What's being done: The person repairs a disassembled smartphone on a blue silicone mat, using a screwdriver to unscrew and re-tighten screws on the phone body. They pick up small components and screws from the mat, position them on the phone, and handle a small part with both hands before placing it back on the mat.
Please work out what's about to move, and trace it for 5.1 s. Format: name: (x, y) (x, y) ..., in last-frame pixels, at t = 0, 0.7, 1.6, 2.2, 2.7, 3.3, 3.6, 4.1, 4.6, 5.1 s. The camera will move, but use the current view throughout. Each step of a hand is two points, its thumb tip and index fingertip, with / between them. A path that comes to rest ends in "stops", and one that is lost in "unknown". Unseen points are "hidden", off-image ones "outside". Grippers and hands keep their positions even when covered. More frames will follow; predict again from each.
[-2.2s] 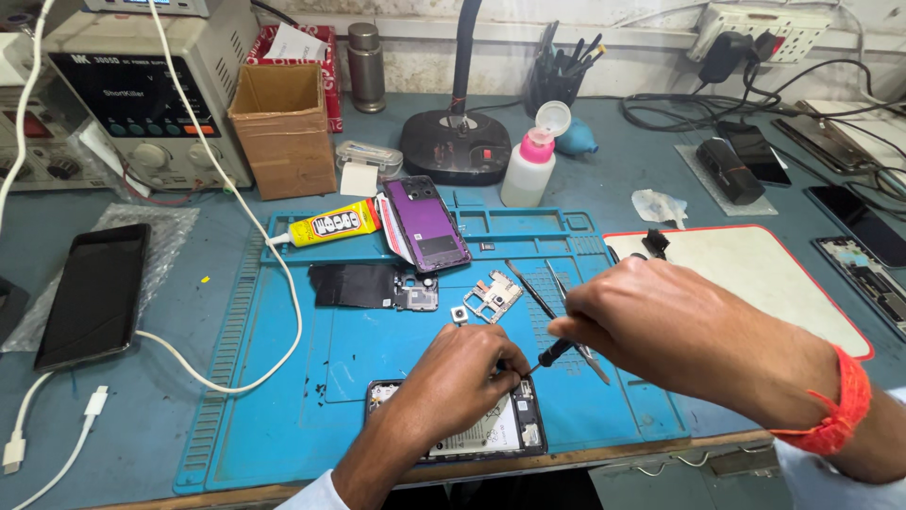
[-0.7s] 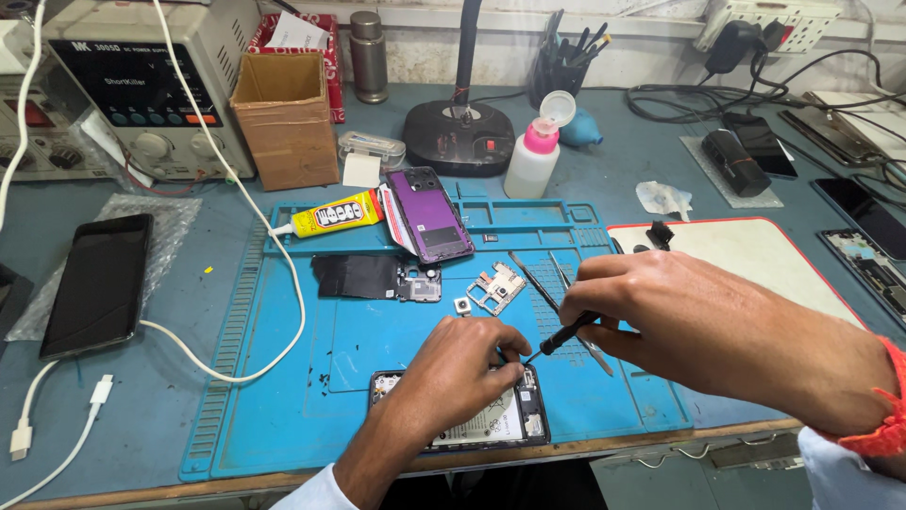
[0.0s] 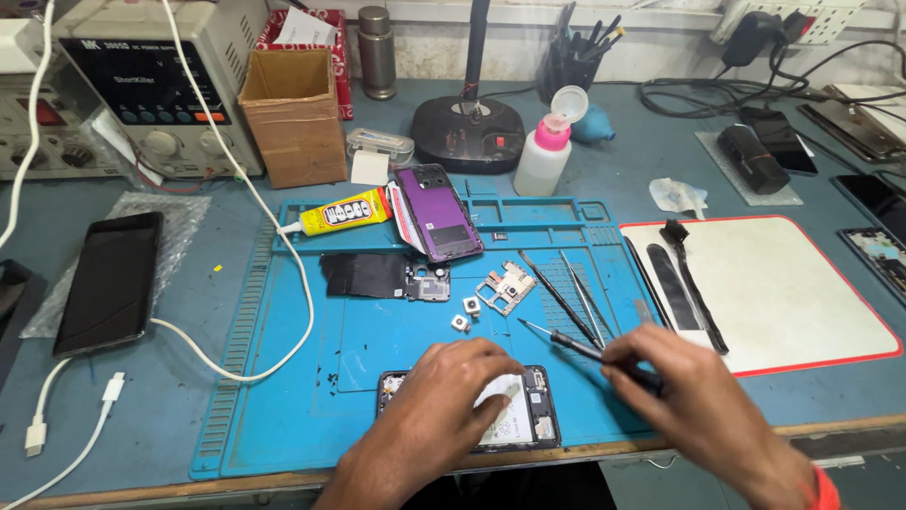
black precision screwdriver: (595, 354) (571, 350) (608, 376) (608, 376) (608, 376) (608, 376) (578, 353) (631, 326) (598, 332) (580, 344)
left hand: (506, 404)/(518, 378) outside outside (486, 450)/(477, 375) (498, 471)/(494, 386) (502, 460)/(496, 384) (510, 433)/(501, 371) (512, 451)/(513, 376) (514, 450)/(515, 372) (534, 386)/(531, 338)
right hand: (606, 374)/(608, 353) (584, 373)/(573, 350) (565, 383)/(532, 371) (567, 396)/(519, 374) (564, 395)/(529, 372) (567, 355)/(547, 313) (586, 374)/(600, 353) (617, 330)/(626, 323) (592, 338)/(598, 278) (568, 363)/(540, 307)

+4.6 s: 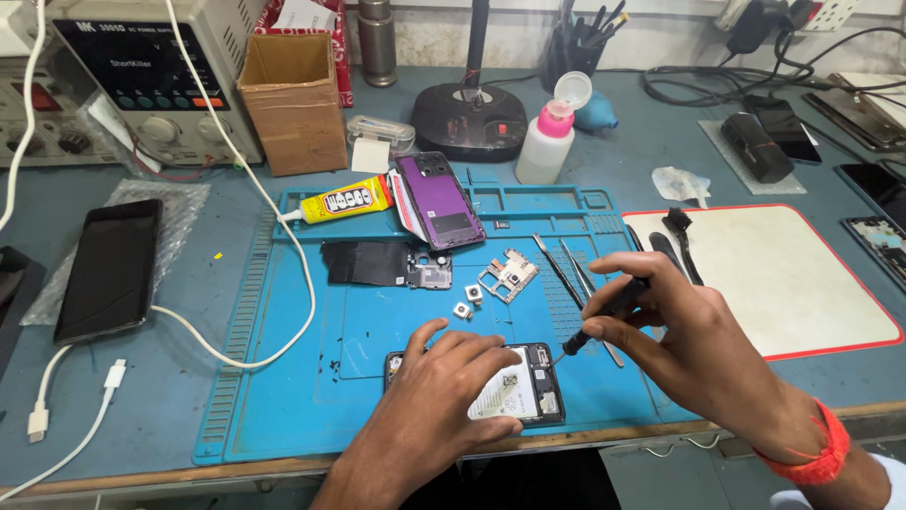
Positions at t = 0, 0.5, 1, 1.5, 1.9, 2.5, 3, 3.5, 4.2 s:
black precision screwdriver: (600, 320) (583, 331) (587, 326) (585, 332) (572, 342) (577, 344) (579, 342) (585, 333) (610, 326)
left hand: (515, 437)/(517, 361) (536, 375)/(533, 326) (536, 355)/(548, 318) (520, 374)/(532, 343) (518, 377)/(531, 344) (519, 375)/(536, 346) (524, 370)/(542, 354) (531, 375)/(538, 361) (539, 364)/(532, 367)
right hand: (594, 327)/(601, 267) (570, 350)/(542, 295) (581, 343)/(592, 304) (581, 357)/(565, 302) (570, 351)/(563, 347) (584, 349)/(590, 339) (583, 356)/(576, 346) (606, 345)/(586, 336) (629, 331)/(613, 313)

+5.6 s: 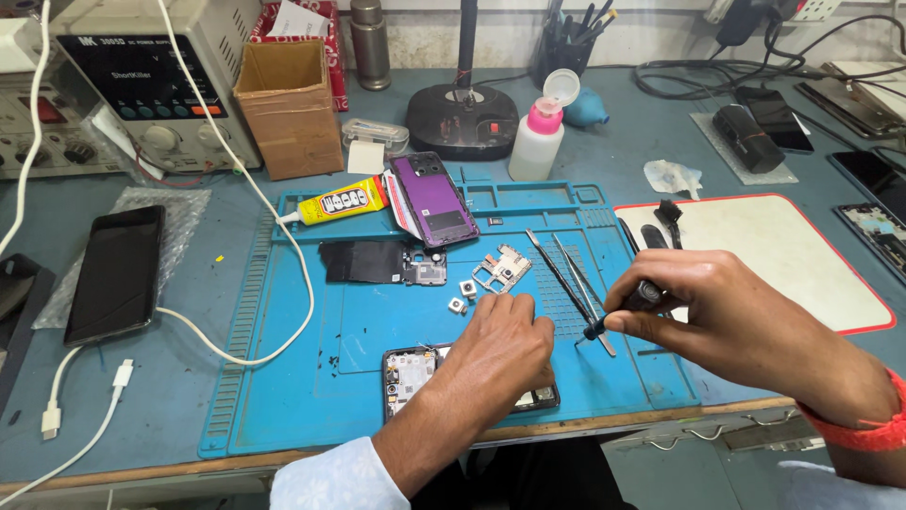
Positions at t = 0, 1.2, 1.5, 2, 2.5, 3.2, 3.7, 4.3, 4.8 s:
left hand: (534, 369)/(526, 349) (534, 362)/(528, 349) (531, 349)/(527, 347) (520, 356)/(521, 349) (507, 362)/(514, 353) (527, 354)/(526, 351) (524, 360)/(521, 353) (535, 368)/(528, 366) (529, 367)/(521, 362)
right hand: (612, 330)/(616, 314) (595, 333)/(603, 315) (591, 332)/(602, 316) (594, 332)/(596, 318) (585, 336)/(593, 323) (599, 332)/(600, 317) (605, 322)/(605, 320) (645, 314)/(632, 307) (641, 315)/(630, 311)

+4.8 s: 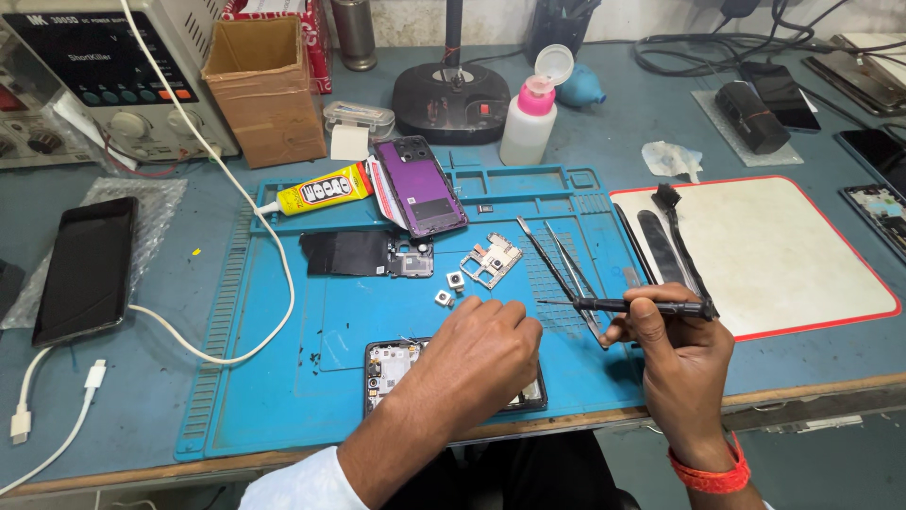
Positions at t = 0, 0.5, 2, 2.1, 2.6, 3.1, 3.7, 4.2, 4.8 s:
black precision screwdriver: (623, 305) (624, 308) (614, 304) (595, 306) (586, 319) (562, 324) (552, 331) (552, 333) (546, 321)
left hand: (522, 357)/(515, 352) (485, 283)/(491, 289) (507, 393)/(503, 321) (510, 398)/(507, 322) (512, 400)/(507, 330) (529, 375)/(531, 299) (559, 387)/(551, 272) (551, 384)/(548, 274) (550, 369)/(554, 281)
right hand: (637, 304)/(626, 299) (637, 305)/(627, 299) (618, 307)/(679, 221) (588, 315)/(622, 234) (573, 334)/(598, 247) (553, 340)/(557, 262) (543, 351)/(530, 288) (554, 347)/(528, 292) (545, 351)/(520, 277)

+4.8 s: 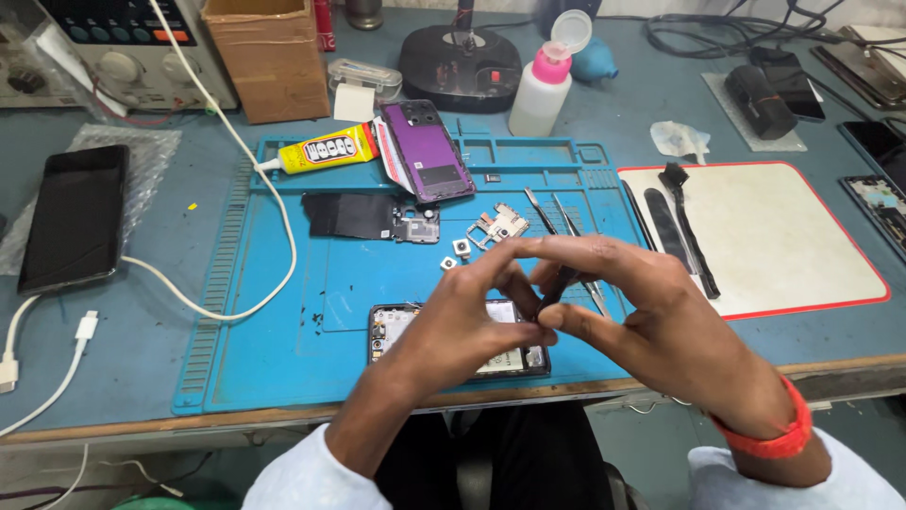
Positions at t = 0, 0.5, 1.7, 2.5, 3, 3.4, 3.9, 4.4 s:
black precision screwdriver: (552, 292) (564, 293) (573, 293) (583, 288) (573, 295) (569, 310) (573, 301) (575, 302)
left hand: (550, 342)/(557, 255) (573, 346)/(569, 245) (518, 363)/(530, 337) (491, 300)/(492, 289) (488, 291)/(489, 283) (555, 323)/(572, 273) (570, 348)/(579, 242) (566, 339)/(579, 254)
right hand: (549, 322)/(529, 246) (558, 309)/(553, 235) (582, 313)/(565, 240) (586, 305)/(575, 232) (559, 311)/(558, 237) (567, 332)/(539, 271) (569, 319)/(542, 255) (581, 323)/(550, 269)

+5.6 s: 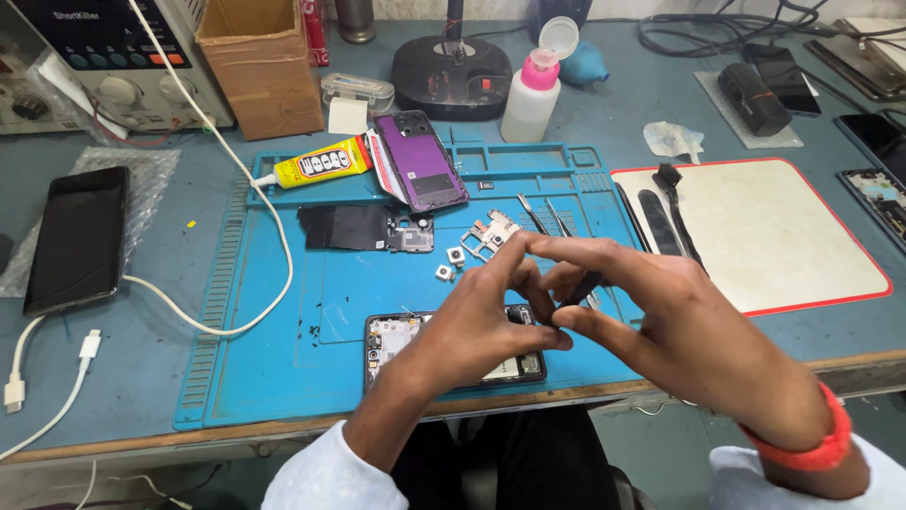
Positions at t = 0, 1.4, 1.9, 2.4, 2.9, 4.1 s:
black precision screwdriver: (572, 296) (571, 297) (571, 309) (609, 269) (624, 243) (618, 252)
left hand: (565, 345)/(557, 256) (563, 350)/(563, 275) (519, 347)/(530, 316) (526, 349)/(527, 351) (528, 356)/(524, 343) (519, 357)/(513, 345)
right hand: (562, 324)/(533, 241) (561, 319)/(534, 252) (579, 329)/(547, 270) (620, 283)/(616, 223) (633, 245)/(663, 208) (625, 255)/(661, 215)

